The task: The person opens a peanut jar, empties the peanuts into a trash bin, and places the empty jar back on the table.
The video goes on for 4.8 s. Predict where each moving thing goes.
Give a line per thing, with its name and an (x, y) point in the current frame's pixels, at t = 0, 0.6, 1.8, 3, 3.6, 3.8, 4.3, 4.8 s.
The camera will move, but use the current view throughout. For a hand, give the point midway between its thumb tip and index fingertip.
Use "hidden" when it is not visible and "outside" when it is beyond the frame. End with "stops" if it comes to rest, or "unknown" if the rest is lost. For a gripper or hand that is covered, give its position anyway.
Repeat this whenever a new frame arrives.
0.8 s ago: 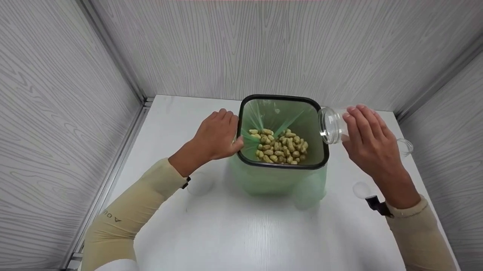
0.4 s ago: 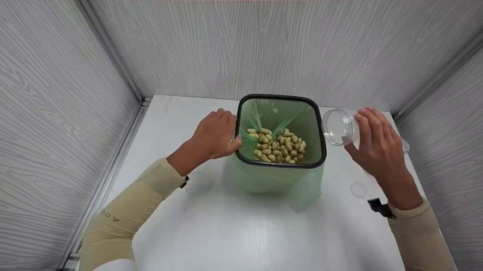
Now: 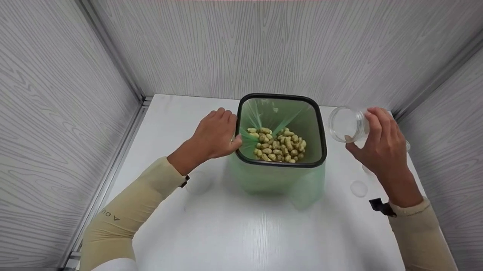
clear plastic jar: (355, 129) (353, 132) (349, 142) (345, 152) (343, 156) stops
right hand: (354, 120) (351, 127) (348, 139) (344, 149) (342, 153) stops

